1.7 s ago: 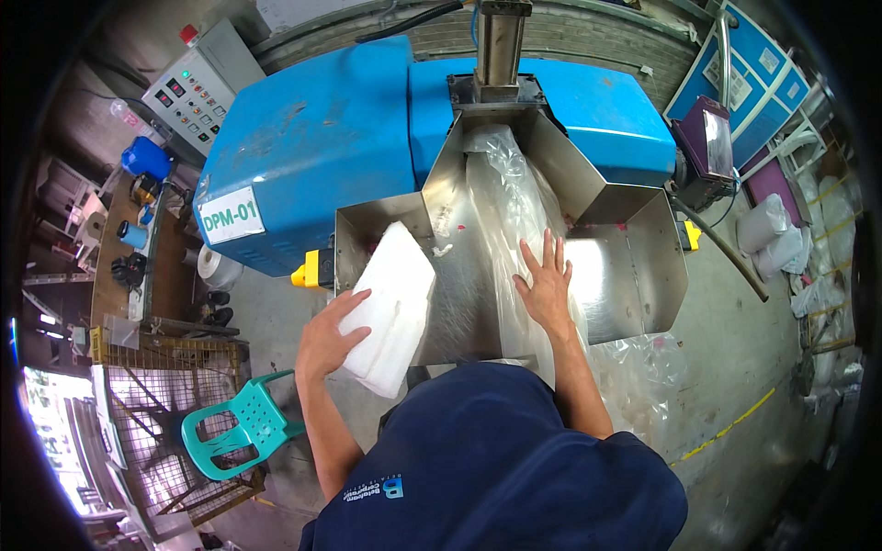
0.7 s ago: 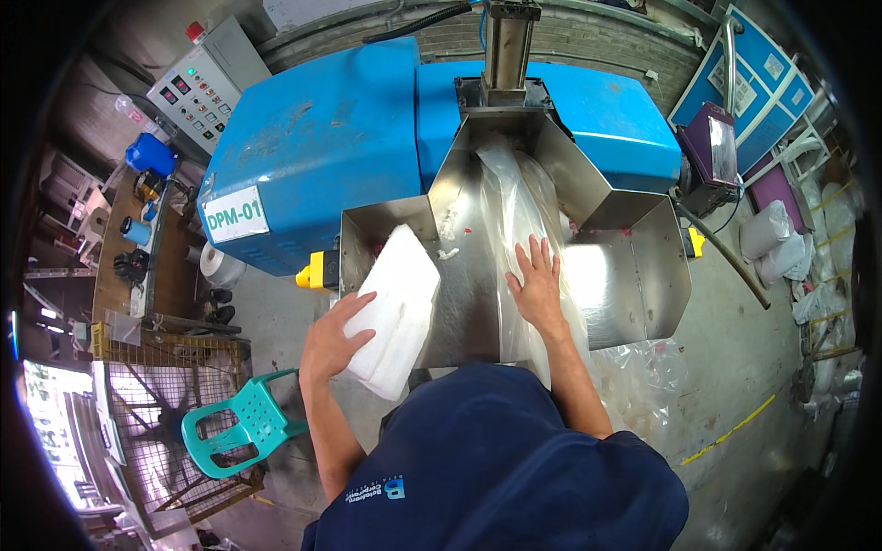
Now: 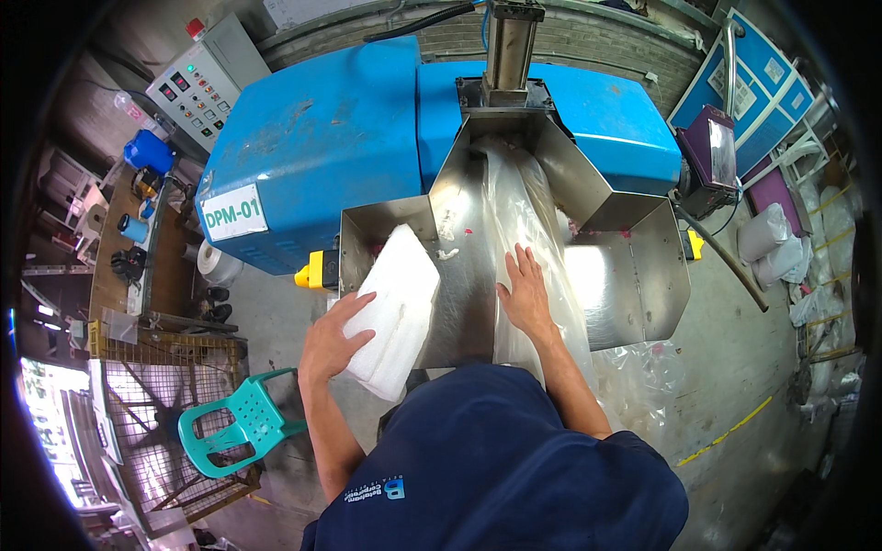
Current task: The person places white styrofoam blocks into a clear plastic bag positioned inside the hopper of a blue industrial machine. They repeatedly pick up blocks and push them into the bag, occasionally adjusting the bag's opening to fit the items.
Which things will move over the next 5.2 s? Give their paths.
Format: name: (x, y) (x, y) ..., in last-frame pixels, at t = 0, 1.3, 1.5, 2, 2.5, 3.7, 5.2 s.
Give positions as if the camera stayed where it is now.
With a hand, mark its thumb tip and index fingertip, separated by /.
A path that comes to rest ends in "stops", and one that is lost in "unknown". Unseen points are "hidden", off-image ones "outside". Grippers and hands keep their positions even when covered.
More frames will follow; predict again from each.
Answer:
long clear plastic bag: (532, 244) (540, 254) (542, 254) (543, 254) (545, 255) (552, 259) (552, 276)

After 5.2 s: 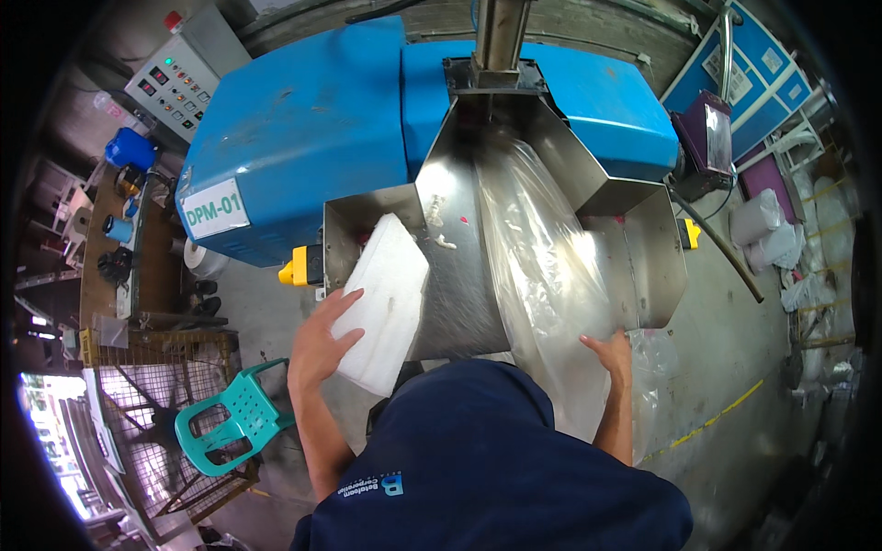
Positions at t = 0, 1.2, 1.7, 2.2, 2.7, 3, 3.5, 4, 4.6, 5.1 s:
long clear plastic bag: (544, 262) (554, 213) (536, 218) (552, 276) (480, 257) (497, 275) (600, 226) (568, 203) (542, 221) (531, 223)
right hand: (585, 337)/(624, 322) (580, 188)/(578, 182) (552, 185)/(572, 196) (642, 362)/(656, 346) (515, 346)/(527, 333) (524, 379)/(522, 379) (661, 217)/(664, 236) (604, 196)/(611, 209) (569, 222)/(580, 237) (551, 226)/(559, 236)

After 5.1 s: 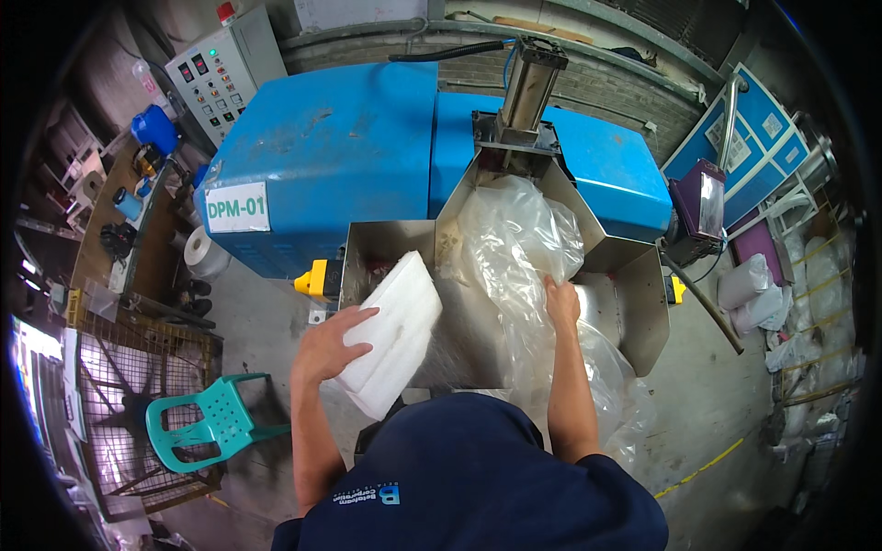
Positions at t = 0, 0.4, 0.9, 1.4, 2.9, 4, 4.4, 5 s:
long clear plastic bag: (529, 273) (524, 275) (532, 290) (539, 294) (521, 331) (533, 288) (513, 280) (496, 276)
right hand: (548, 277)/(554, 287) (539, 274)/(559, 274) (508, 327)/(540, 277) (498, 304)/(525, 273) (588, 396)/(585, 399) (571, 274)/(572, 266) (534, 266)/(536, 261) (508, 256)/(511, 251)

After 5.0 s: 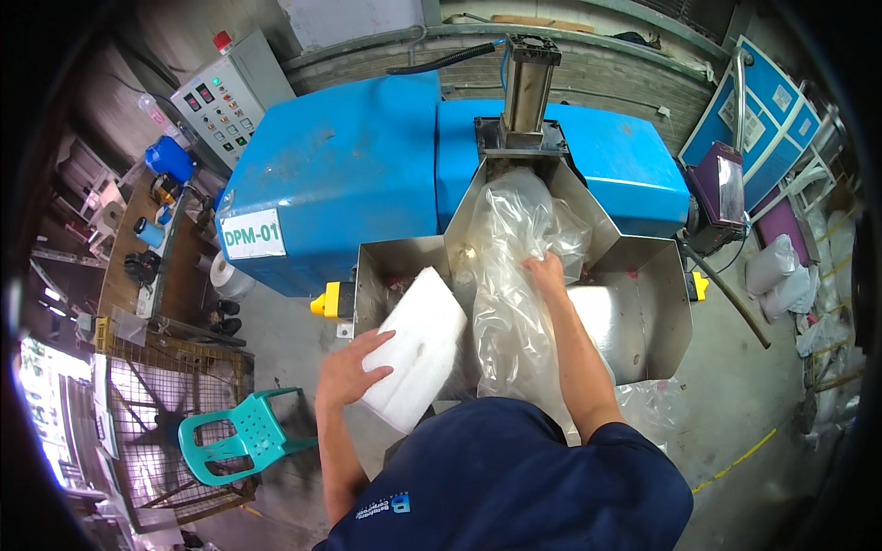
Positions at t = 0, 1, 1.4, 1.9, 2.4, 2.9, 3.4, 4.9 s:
white styrofoam block: (415, 350) (416, 344) (417, 342) (417, 346) (419, 350) (419, 352) (416, 349) (451, 328)
long clear plastic bag: (515, 282) (527, 301) (537, 303) (538, 305) (542, 325) (524, 327) (584, 303) (527, 227)
left hand: (390, 373)/(388, 334) (388, 376)/(391, 336) (390, 379)/(392, 341) (387, 375)/(392, 335) (384, 377)/(392, 337) (382, 378)/(392, 337) (390, 377)/(399, 338) (439, 350)/(425, 327)
right hand: (526, 262)/(529, 256) (509, 293)/(526, 257) (515, 264)/(527, 231) (518, 258)/(530, 237) (608, 397)/(609, 402) (530, 410)/(523, 405) (617, 304)/(616, 294) (510, 255)/(517, 228)

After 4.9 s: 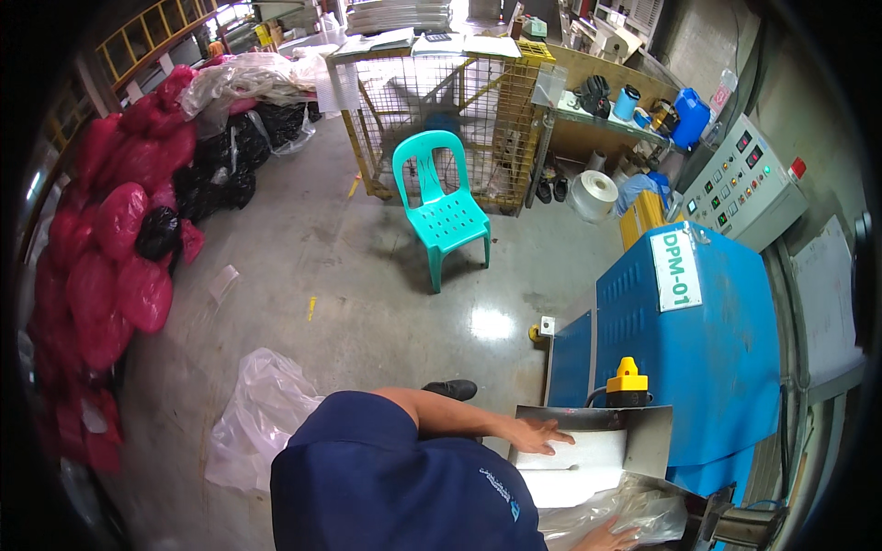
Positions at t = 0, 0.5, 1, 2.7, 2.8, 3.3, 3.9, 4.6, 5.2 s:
white styrofoam block: (571, 467) (575, 468) (573, 465) (312, 219) (279, 229) (369, 179) (425, 340) (539, 460) (565, 467)
long clear plastic bag: (623, 514) hidden hidden hidden hidden (562, 524) (562, 524) outside (580, 547)
left hand: (552, 454)/(575, 442) (550, 455)/(571, 442) (552, 453)/(576, 440) (299, 242)/(287, 223) (271, 247)/(252, 234) (336, 193)/(346, 170) (389, 297)/(429, 294) (504, 437)/(540, 435) (538, 444)/(566, 435)

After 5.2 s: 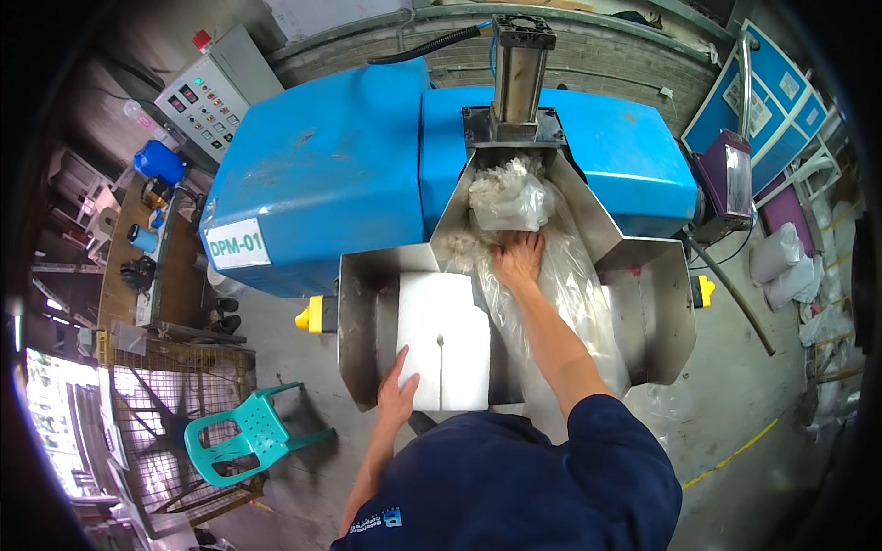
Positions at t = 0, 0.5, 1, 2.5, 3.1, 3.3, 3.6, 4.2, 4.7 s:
long clear plastic bag: (551, 282) (550, 282) (554, 295) (531, 284) (534, 281) (541, 283) stops
left hand: (416, 381)/(405, 350) (425, 373)/(412, 344) (442, 377)/(416, 342) (435, 388)/(406, 353) (437, 377)/(406, 345) (436, 379)/(405, 346) (433, 382)/(404, 349) (434, 388)/(405, 354) (435, 379)/(405, 346)
right hand: (497, 249)/(509, 227) (508, 232)/(511, 211) (539, 281)/(528, 260) (509, 238)/(513, 220) (507, 237)/(519, 211) (504, 269)/(519, 230) (500, 255)/(511, 221) (505, 221)/(512, 201) (502, 271)/(516, 235)

